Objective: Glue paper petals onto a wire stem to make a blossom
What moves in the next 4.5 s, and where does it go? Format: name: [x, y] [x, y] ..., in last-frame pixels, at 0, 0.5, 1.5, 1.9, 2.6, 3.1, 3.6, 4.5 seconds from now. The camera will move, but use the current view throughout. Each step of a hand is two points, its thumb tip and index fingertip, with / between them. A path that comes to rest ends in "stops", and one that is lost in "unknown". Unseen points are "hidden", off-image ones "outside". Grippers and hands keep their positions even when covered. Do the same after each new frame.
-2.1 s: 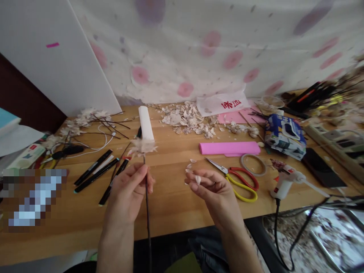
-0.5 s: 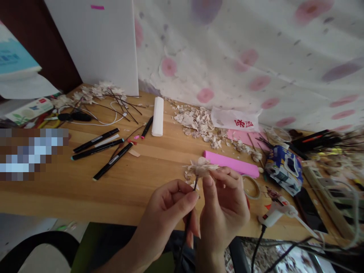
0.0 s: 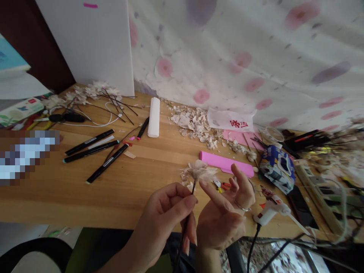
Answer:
wire stem with paper blossom: [192, 193] [193, 193] [196, 196] [198, 199] [200, 200] [203, 203] [203, 203] [197, 199]
left hand: [199, 194]/[194, 208] [198, 193]/[194, 207] [202, 198]/[196, 212] [204, 199]/[197, 214] [207, 202]/[199, 216] [210, 206]/[202, 218] [212, 209]/[203, 219] [205, 200]/[196, 215]
right hand: [240, 217]/[205, 183] [238, 213]/[206, 181] [241, 215]/[208, 183] [248, 217]/[213, 184] [249, 227]/[207, 190] [252, 231]/[208, 193] [253, 235]/[207, 195] [260, 232]/[210, 192]

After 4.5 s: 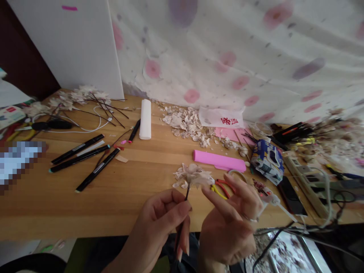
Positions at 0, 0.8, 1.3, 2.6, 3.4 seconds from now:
wire stem with paper blossom: [187, 197] [157, 172] [159, 171] [169, 181] [173, 173]
left hand: [192, 198]/[186, 213] [158, 174]/[159, 181] [160, 173]/[160, 182] [173, 189]/[167, 200] [175, 182]/[170, 190]
right hand: [245, 223]/[199, 189] [216, 193]/[216, 199] [236, 206]/[216, 224] [190, 165]/[193, 166] [195, 158]/[197, 160]

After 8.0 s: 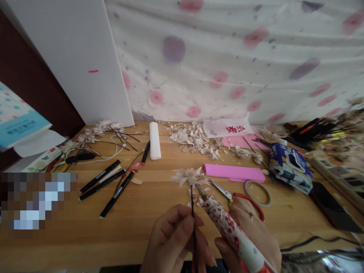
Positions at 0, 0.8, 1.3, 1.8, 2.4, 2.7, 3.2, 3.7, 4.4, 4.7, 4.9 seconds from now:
wire stem with paper blossom: [192, 203] [183, 193] [149, 189] [153, 188] [141, 194] [146, 193] [154, 192] [168, 204] [171, 211] stops
white hot glue gun: [234, 234] [233, 219] [304, 216] [294, 214] stops
small white paper petal: hidden hidden hidden hidden hidden hidden [206, 177] [182, 187] [179, 189] stops
left hand: [188, 215]/[199, 225] [179, 200]/[187, 209] [154, 195]/[153, 198] [157, 192]/[155, 194] [145, 196]/[143, 202] [149, 196]/[147, 202] [156, 192]/[156, 193] [170, 209]/[171, 210] [175, 220]/[172, 222] [175, 223]/[172, 226] [174, 222]/[172, 224]
right hand: [210, 238]/[224, 236] [208, 213]/[216, 223] [288, 210]/[286, 215] [276, 225]/[286, 242] [194, 190]/[195, 195] [194, 191]/[194, 193] [210, 177]/[209, 179] [189, 189]/[185, 193] [185, 190]/[186, 194] [186, 192]/[187, 193] [185, 194]/[187, 195]

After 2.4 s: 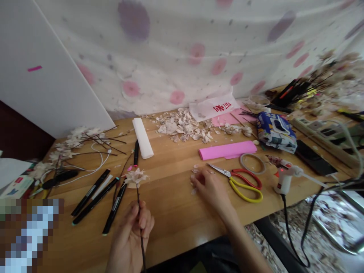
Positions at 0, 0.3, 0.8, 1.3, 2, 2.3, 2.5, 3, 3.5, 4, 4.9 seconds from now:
wire stem with paper blossom: [139, 203] [144, 200] [153, 197] [170, 207] [176, 215] [176, 217] [175, 218] [177, 214] [178, 212] [178, 209] [178, 205]
small white paper petal: hidden hidden [204, 165] [182, 185] [179, 188] [179, 188] [178, 189] [181, 186] [182, 184] hidden hidden
left hand: [144, 206]/[144, 210] [149, 203]/[149, 209] [155, 197]/[156, 196] [174, 213]/[175, 212] [181, 225]/[180, 224] [182, 229]/[180, 228] [181, 228]/[179, 227] [181, 224]/[181, 223] [180, 220]/[181, 221] [180, 218]/[182, 219] [178, 214]/[180, 216]
right hand: [195, 178]/[197, 182] [195, 179]/[195, 181] [208, 164]/[208, 165] [190, 184]/[186, 191] [186, 186]/[188, 192] [187, 189]/[189, 190] [187, 191]/[188, 193] [187, 190]/[190, 188] [186, 187]/[189, 180] [188, 186]/[191, 180] [187, 183]/[188, 176]

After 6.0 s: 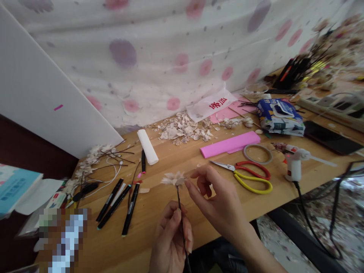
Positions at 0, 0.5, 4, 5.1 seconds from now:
wire stem with paper blossom: [179, 202] [179, 201] [179, 175] [185, 180]
left hand: [179, 210]/[183, 211] [178, 207]/[183, 210] [185, 206]/[190, 205] [206, 214]/[212, 220]
right hand: [190, 180]/[191, 181] [188, 179]/[185, 183] [187, 207]/[194, 219] [203, 219]/[221, 230]

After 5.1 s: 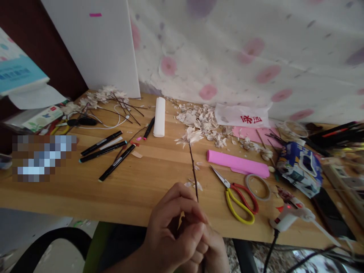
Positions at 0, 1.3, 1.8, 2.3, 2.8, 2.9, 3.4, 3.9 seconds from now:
wire stem with paper blossom: [194, 171] [222, 185] [258, 199] [228, 182] [222, 178] [230, 179] [245, 185] [200, 180]
left hand: [205, 217]/[209, 226] [189, 206]/[199, 209] [177, 199]/[187, 197] [171, 188]/[171, 207] [173, 191]/[167, 216] [180, 206]/[176, 224] [186, 215]/[187, 229] [168, 194]/[166, 205]
right hand: [205, 223]/[204, 237] [203, 215]/[196, 222] [198, 211]/[196, 208] [200, 213]/[190, 219] [194, 216]/[186, 218] [193, 222]/[185, 210] [190, 219]/[190, 214] [188, 201]/[169, 213]

